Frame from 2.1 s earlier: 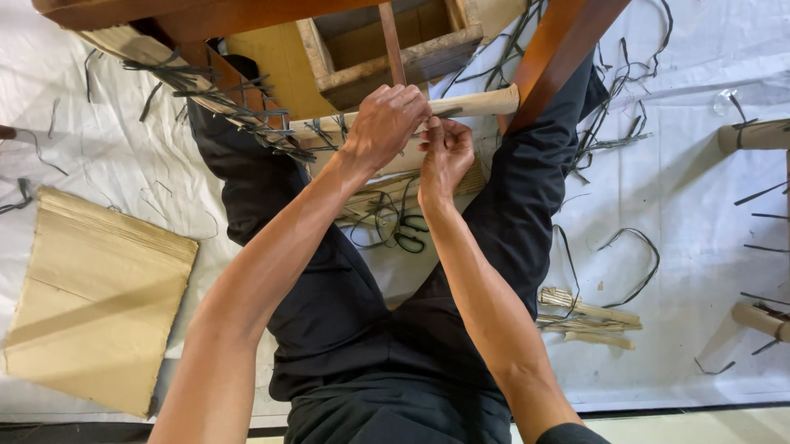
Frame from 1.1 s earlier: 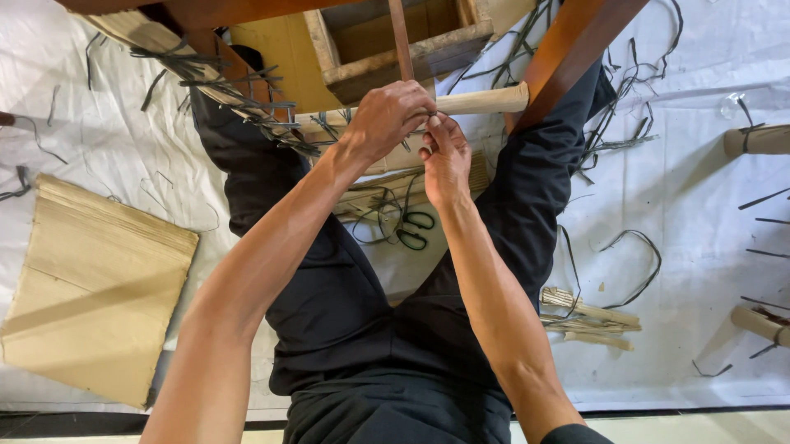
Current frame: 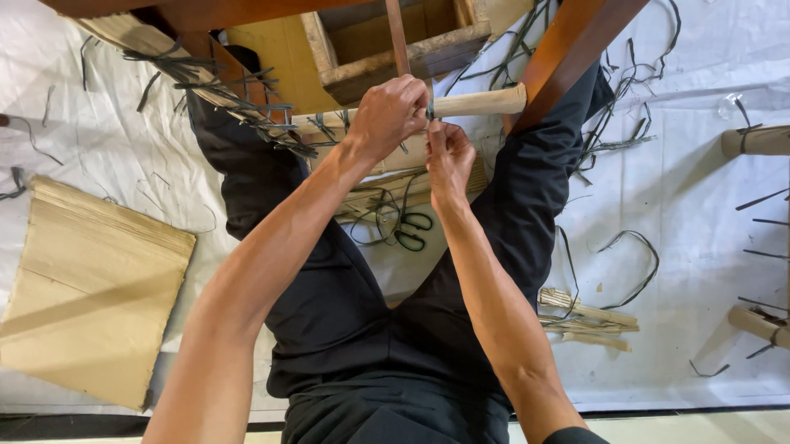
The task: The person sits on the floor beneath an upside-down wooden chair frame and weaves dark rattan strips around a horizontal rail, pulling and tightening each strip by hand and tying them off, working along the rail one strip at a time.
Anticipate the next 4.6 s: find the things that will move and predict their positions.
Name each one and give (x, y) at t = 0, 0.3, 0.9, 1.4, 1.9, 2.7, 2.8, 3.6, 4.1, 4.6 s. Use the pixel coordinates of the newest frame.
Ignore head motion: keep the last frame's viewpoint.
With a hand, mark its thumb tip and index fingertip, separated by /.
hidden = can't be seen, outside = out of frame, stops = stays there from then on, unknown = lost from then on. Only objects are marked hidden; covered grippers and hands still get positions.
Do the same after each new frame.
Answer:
dark rattan strip: (431, 111) (429, 119) (408, 121) stops
dark rattan strip: hidden hidden (402, 198) (390, 189) (387, 198) (392, 193) (394, 192) (444, 122) (437, 129) (444, 120)
left hand: (422, 115)/(419, 107) (420, 108)/(418, 100) (369, 204)/(370, 194) (382, 199)/(381, 194) (373, 187)/(385, 196) (397, 209)/(400, 210) (396, 209)/(399, 209) (397, 118)/(397, 115) (449, 92)/(434, 96) (451, 85)/(447, 81)
right hand: (434, 122)/(432, 131) (437, 139)/(436, 144) (424, 188)/(420, 185) (396, 188)/(405, 170) (386, 218)/(386, 213) (405, 174)/(396, 181) (407, 172)/(397, 181) (448, 125)/(439, 123) (440, 115)/(443, 115) (446, 136)/(436, 140)

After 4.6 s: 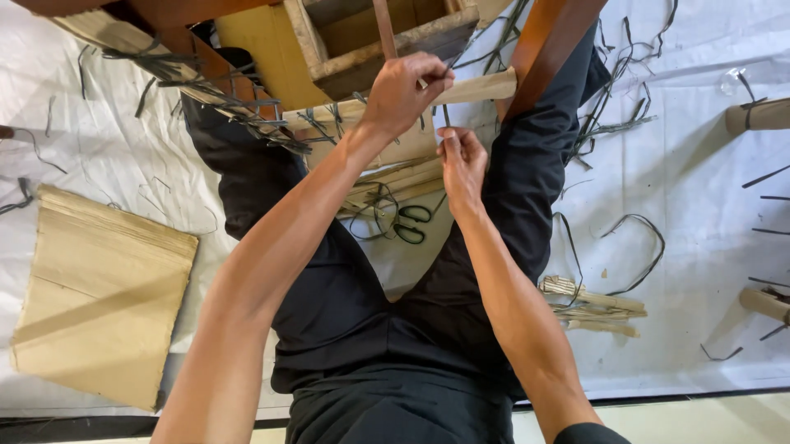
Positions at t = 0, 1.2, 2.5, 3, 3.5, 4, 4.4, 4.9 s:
dark rattan strip: (446, 113) (450, 68) (442, 96) (449, 106) (452, 99) (451, 113) (448, 97) (456, 93)
left hand: (450, 78)/(446, 74) (450, 88)/(451, 75) (447, 52)/(435, 52) (450, 109)/(452, 102) (451, 106)/(451, 96) (459, 114)/(457, 106) (450, 92)/(450, 84) (457, 84)/(442, 91)
right hand: (448, 129)/(439, 133) (451, 12)/(441, 19) (435, 132)/(426, 134) (460, 124)/(448, 133) (454, 108)/(454, 102) (448, 106)/(448, 96) (450, 101)/(449, 94) (455, 102)/(462, 104)

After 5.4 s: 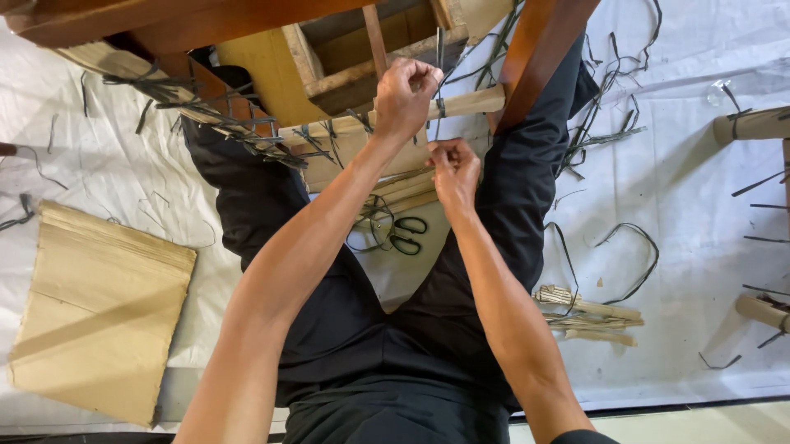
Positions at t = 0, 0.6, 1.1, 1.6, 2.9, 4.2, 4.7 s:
left hand: (436, 70)/(429, 78) (439, 129)/(437, 123) (427, 138)/(434, 136) (423, 85)/(420, 94) (437, 115)/(432, 107) (430, 103)/(426, 101) (353, 186)/(352, 181)
right hand: (438, 142)/(438, 146) (438, 97)/(444, 95) (440, 94)/(445, 94) (441, 109)/(437, 100) (445, 115)/(448, 108) (447, 149)/(456, 149) (411, 189)/(414, 186)

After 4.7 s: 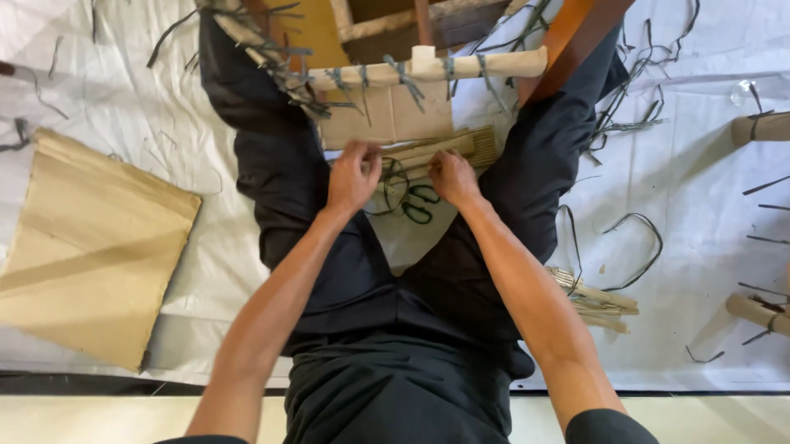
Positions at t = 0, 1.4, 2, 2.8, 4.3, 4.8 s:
dark rattan strip: (390, 185) (429, 190) (439, 186) (509, 134) (626, 62) (579, 75)
left hand: (378, 154)/(378, 149) (411, 194)/(415, 200) (406, 192)/(405, 193) (473, 87)/(473, 73) (508, 113)/(510, 105) (510, 66)/(499, 68)
right hand: (429, 167)/(433, 165) (457, 149)/(453, 153) (470, 142)/(468, 147) (507, 122)/(501, 131) (547, 79)/(537, 87) (539, 110)/(520, 109)

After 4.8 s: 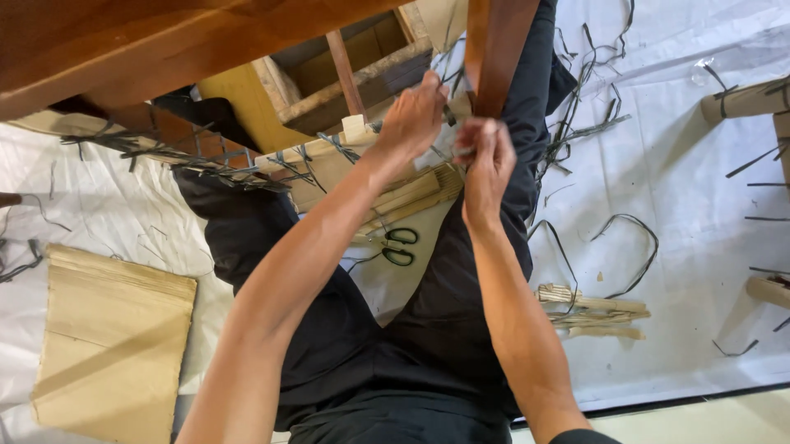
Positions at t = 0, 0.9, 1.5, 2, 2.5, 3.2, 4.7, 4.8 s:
left hand: (445, 87)/(437, 90) (447, 71)/(447, 78) (459, 118)/(460, 110) (444, 111)/(441, 98) (458, 119)/(456, 113) (457, 105)/(441, 123) (457, 116)/(453, 109) (448, 115)/(450, 98)
right hand: (480, 125)/(463, 126) (454, 141)/(443, 144) (495, 124)/(496, 119) (465, 115)/(455, 118) (452, 123)/(455, 129) (457, 119)/(463, 124) (451, 121)/(452, 118) (454, 118)/(453, 117)

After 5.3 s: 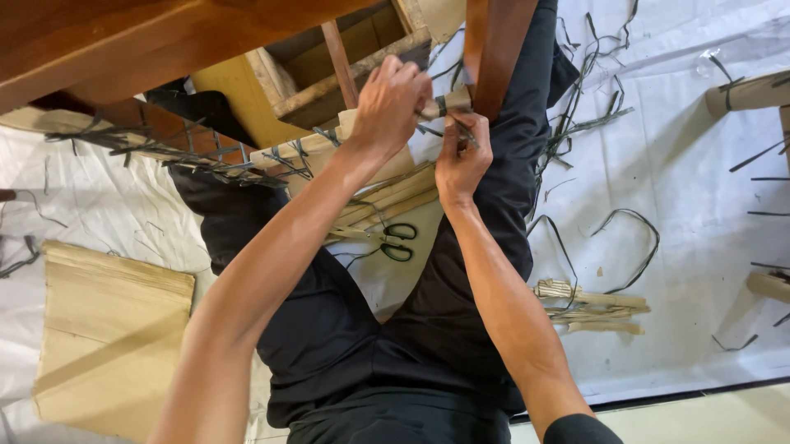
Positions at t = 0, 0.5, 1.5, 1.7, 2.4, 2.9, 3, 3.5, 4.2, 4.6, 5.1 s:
left hand: (419, 100)/(423, 101) (443, 118)/(435, 113) (436, 110)/(441, 102) (439, 108)/(439, 103) (439, 107)/(431, 83) (441, 110)/(434, 104) (441, 112)/(438, 103) (437, 113)/(431, 106) (433, 115)/(432, 108) (427, 98)/(422, 91) (422, 99)/(418, 90)
right hand: (451, 118)/(453, 118) (446, 109)/(447, 101) (456, 103)/(458, 106) (455, 105)/(458, 106) (454, 113)/(450, 113) (450, 114)/(445, 114) (450, 114)/(444, 114) (455, 114)/(444, 117) (449, 102)/(446, 110) (460, 116)/(458, 127) (474, 138)/(471, 147)

